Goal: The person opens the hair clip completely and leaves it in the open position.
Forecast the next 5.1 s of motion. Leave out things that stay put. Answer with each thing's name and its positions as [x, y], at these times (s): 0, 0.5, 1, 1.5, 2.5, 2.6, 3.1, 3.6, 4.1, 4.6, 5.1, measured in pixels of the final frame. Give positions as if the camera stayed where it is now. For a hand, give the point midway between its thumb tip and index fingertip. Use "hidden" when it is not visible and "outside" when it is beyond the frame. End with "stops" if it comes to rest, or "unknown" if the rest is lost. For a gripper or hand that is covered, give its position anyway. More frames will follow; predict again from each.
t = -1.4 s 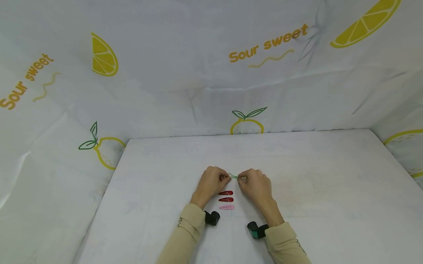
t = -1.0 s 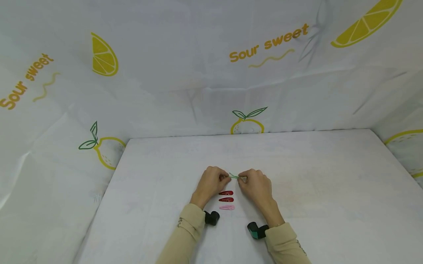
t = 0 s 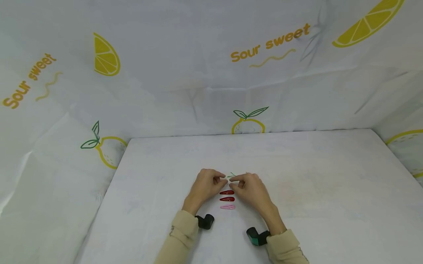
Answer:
left hand: [231, 181] [227, 189] [229, 193] [229, 194] [231, 190] stops
right hand: [236, 185] [233, 191] [233, 193] [232, 194] [231, 192] [231, 191] [231, 189] stops

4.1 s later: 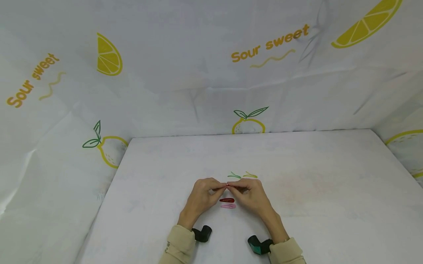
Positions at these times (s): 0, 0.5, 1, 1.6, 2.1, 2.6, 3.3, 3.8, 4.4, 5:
red snap hair clip: [227, 186] [226, 184] [227, 183] [227, 183] [229, 182] [233, 181] [236, 182] stops
right hand: [233, 187] [232, 186] [233, 186] [233, 186] [234, 184] [240, 185] [245, 185] stops

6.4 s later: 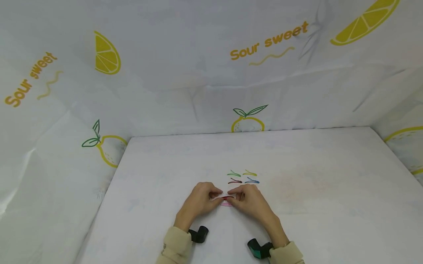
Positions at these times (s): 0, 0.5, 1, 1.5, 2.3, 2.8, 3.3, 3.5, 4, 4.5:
red snap hair clip: [227, 198] [227, 198] [227, 195] [227, 192] [226, 189] stops
left hand: [227, 197] [229, 200] [228, 198] [230, 195] [231, 193] [231, 194] [231, 193] stops
right hand: [231, 199] [232, 199] [231, 197] [231, 195] [231, 191] [231, 192] [231, 191] stops

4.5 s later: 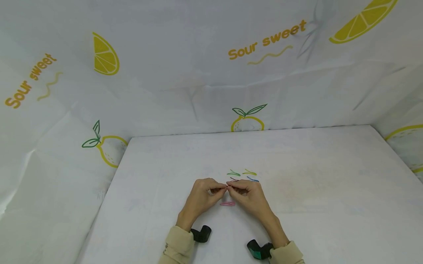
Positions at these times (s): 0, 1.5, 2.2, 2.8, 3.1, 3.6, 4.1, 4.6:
red snap hair clip: [227, 187] [226, 186] [223, 179] [222, 175] [221, 173] stops
left hand: [231, 190] [230, 189] [224, 182] [223, 179] [222, 177] [220, 176] stops
right hand: [232, 188] [232, 187] [232, 183] [231, 178] stops

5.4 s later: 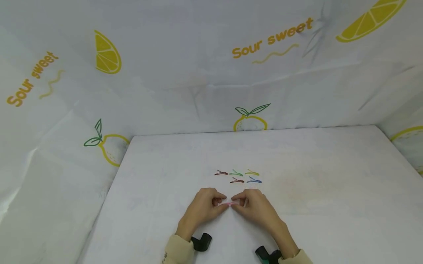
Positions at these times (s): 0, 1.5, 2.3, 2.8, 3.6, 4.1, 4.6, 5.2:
pink snap hair clip: [230, 204] [230, 202] [228, 195] [227, 193] stops
left hand: [232, 203] [233, 203] [231, 198] stops
right hand: [236, 204] [235, 204] [234, 199] [233, 197] stops

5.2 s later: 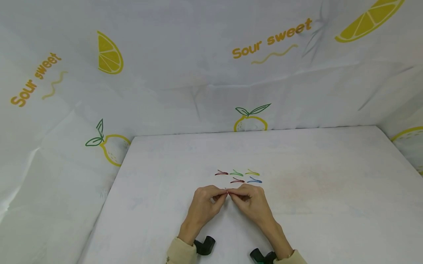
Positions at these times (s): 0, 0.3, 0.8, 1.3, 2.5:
pink snap hair clip: [227, 191] [227, 191] [228, 191] [225, 188] [223, 180]
left hand: [232, 195] [232, 194] [232, 194] [227, 191] [224, 183]
right hand: [234, 194] [234, 194] [235, 191] [234, 191] [232, 183]

